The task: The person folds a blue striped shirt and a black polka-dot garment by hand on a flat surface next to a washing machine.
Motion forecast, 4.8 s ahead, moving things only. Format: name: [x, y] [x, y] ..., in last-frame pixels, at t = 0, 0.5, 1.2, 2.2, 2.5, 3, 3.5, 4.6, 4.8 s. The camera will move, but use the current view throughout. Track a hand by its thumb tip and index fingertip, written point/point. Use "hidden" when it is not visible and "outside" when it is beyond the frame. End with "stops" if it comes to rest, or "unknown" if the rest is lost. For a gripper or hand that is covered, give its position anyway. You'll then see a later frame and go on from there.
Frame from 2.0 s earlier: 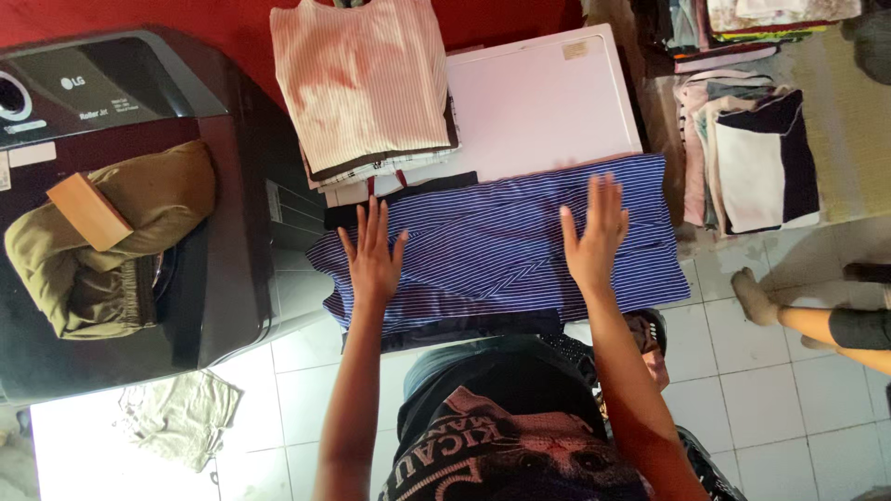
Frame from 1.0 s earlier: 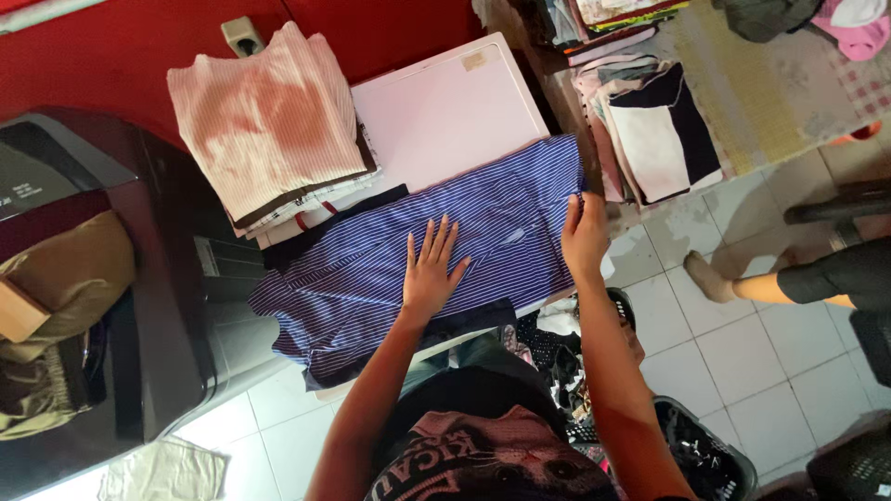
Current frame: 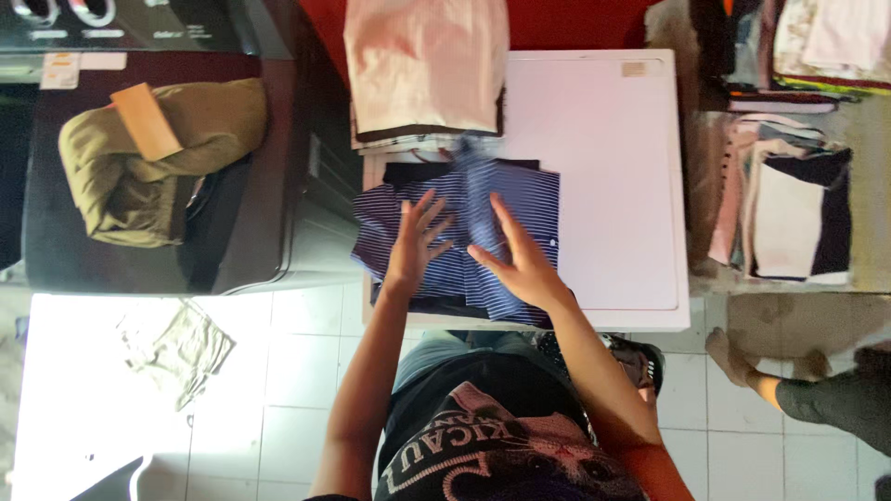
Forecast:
blue striped shirt with navy vest panel: [466, 239] [466, 237] [466, 240] [493, 248] [621, 177] [562, 204] [562, 202] [577, 205] [579, 209]
left hand: [419, 216]/[434, 199] [416, 218]/[413, 202] [442, 231]/[430, 201] [468, 232]/[458, 204] [475, 195]/[477, 172] [478, 234]/[465, 206] [496, 247]/[481, 212] [506, 212]/[493, 187] [508, 215]/[501, 193]
right hand: [483, 241]/[507, 191] [478, 259]/[479, 226] [506, 238]/[531, 206] [557, 237]/[557, 227] [635, 213]/[621, 166] [565, 273]/[575, 244] [575, 261]/[604, 233] [524, 222]/[530, 201] [516, 174]/[536, 156]

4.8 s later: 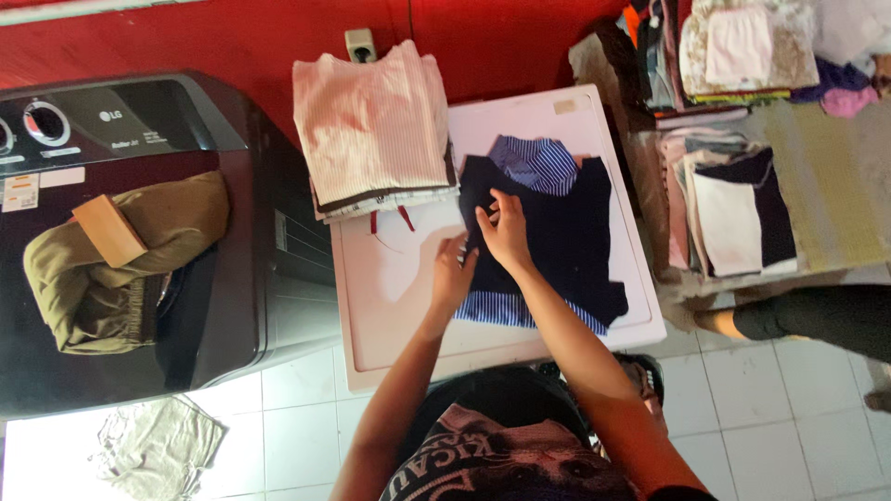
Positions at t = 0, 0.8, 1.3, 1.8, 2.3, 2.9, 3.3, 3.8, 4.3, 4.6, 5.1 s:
blue striped shirt with navy vest panel: [540, 234] [535, 220] [536, 221] [535, 219] [535, 217] [528, 219] [526, 230] [522, 234] stops
left hand: [475, 250]/[466, 231] [483, 260]/[484, 243] [480, 244]/[475, 241] [472, 261]/[462, 259] [465, 269]/[458, 264] [485, 255]/[478, 223] [490, 260]/[468, 225] [491, 259]/[468, 227] [520, 264]/[521, 228] [574, 291]/[595, 286] [575, 309]/[582, 299]
right hand: [476, 211]/[492, 192] [492, 184]/[493, 186] [470, 182]/[494, 165] [470, 186]/[478, 160] [468, 168]/[474, 145] [490, 238]/[503, 209] [512, 258]/[527, 229] [588, 296]/[599, 286] [602, 318]/[607, 319] [583, 326]/[596, 317] [596, 325]/[597, 322]

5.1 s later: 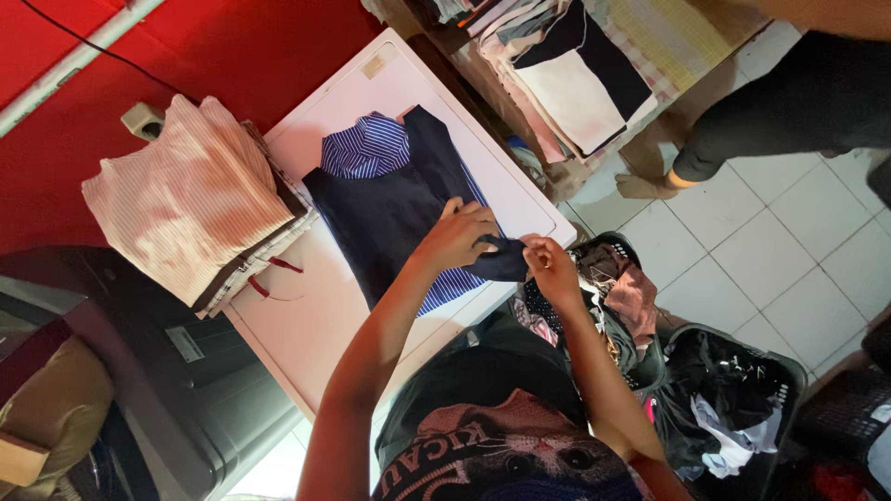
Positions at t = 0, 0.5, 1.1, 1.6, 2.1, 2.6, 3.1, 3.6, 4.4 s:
left hand: [491, 253]/[492, 240] [470, 247]/[477, 236] [476, 251]/[474, 242] [473, 251]/[472, 242] [474, 249]/[475, 240] [483, 251]/[488, 241] [476, 253]/[462, 210] [471, 256]/[440, 218] [380, 286]/[362, 298]
right hand: [525, 251]/[527, 247] [486, 264]/[492, 246] [488, 268]/[485, 241] [506, 242]/[501, 229] [492, 268]/[486, 237] [491, 248]/[493, 225] [503, 235]/[509, 224] [471, 242]/[470, 206] [477, 230]/[509, 221]

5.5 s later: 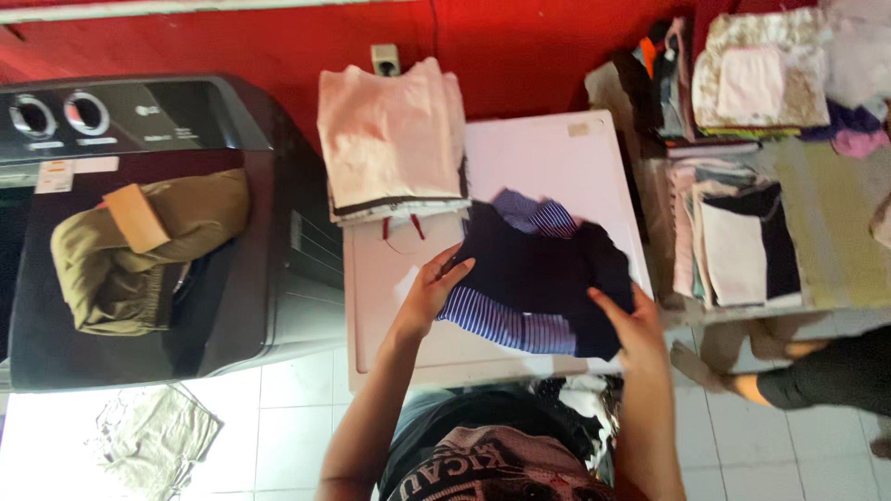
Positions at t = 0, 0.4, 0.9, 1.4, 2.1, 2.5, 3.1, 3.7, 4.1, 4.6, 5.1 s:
blue striped shirt with navy vest panel: [532, 276] [480, 135] [391, 124] [381, 118] [396, 138] stops
black polka-dot garment: [564, 411] [564, 411] [564, 411] [564, 411] [564, 411] [564, 411] [564, 411] [564, 411] [563, 433] [565, 453] [575, 459]
left hand: [468, 263]/[469, 244] [381, 107]/[376, 78] [336, 156]/[327, 155] [331, 154]/[316, 138] [388, 167]/[370, 139] [447, 242]/[430, 210] [546, 396]/[556, 359] [531, 440]/[547, 414] [526, 442]/[536, 411] [498, 452]/[508, 426] [504, 498]/[520, 439]
right hand: [593, 294]/[601, 272] [551, 122]/[566, 87] [435, 145]/[445, 133] [430, 136]/[460, 109] [398, 167]/[405, 134] [455, 232]/[476, 198] [562, 396]/[597, 388] [528, 448]/[549, 433] [539, 435]/[551, 437] [561, 487]/[570, 485] [590, 489]/[589, 481]

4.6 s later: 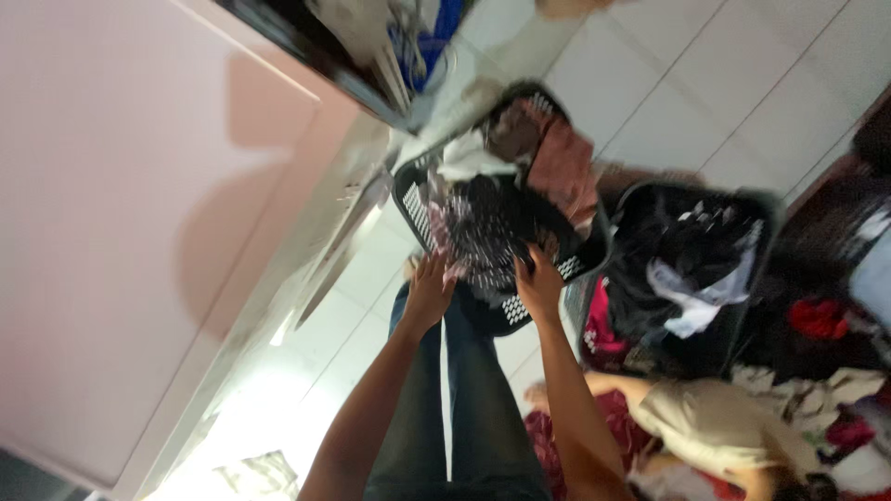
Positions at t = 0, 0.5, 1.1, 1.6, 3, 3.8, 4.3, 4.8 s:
black polka-dot garment: [498, 230] [448, 300] [128, 278] [105, 200] outside [23, 317] [28, 328] [9, 347]
left hand: [453, 281]/[443, 253] [444, 356]/[419, 295] [114, 346]/[111, 326] [199, 273]/[90, 281] outside outside outside outside
right hand: [518, 261]/[527, 247] [479, 307]/[484, 288] [194, 226]/[170, 176] [206, 172]/[205, 142] outside [18, 40]/[19, 34] [29, 113]/[3, 68] [44, 89]/[28, 79]

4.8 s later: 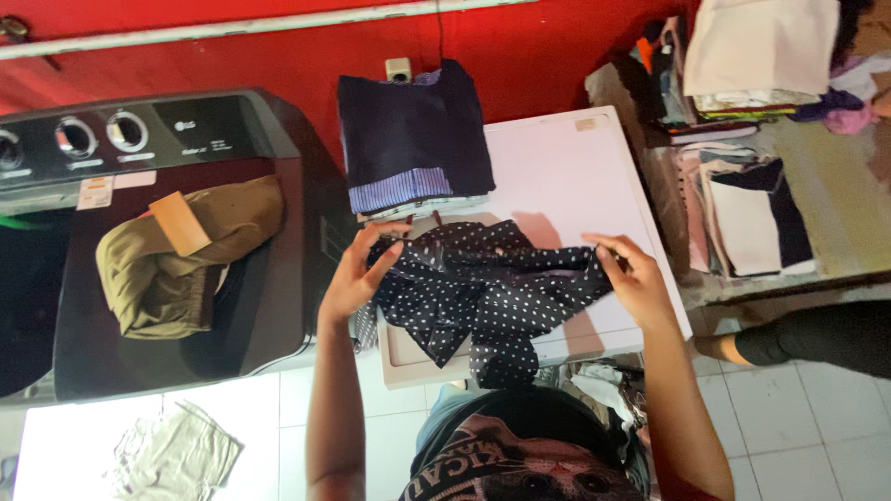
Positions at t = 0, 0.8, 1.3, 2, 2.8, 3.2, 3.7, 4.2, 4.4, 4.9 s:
black polka-dot garment: [480, 288] [539, 223] [565, 161] [587, 289] [504, 255] [510, 271] [500, 284] [631, 252] [744, 238] [593, 216]
left hand: [395, 250]/[403, 230] [351, 152]/[381, 132] [337, 113]/[369, 80] [506, 270]/[514, 250] [404, 363]/[394, 358] [402, 359]/[389, 348] [359, 337]/[366, 328] [533, 126]/[554, 119] [625, 49]/[667, 31] [470, 88]/[491, 96]
right hand: [598, 252]/[586, 240] [751, 245]/[745, 206] [796, 175]/[796, 140] [786, 213]/[781, 192] [483, 242]/[485, 199] [536, 264]/[549, 238] [506, 218]/[505, 209] [835, 259]/[853, 261] outside [631, 329]/[618, 304]

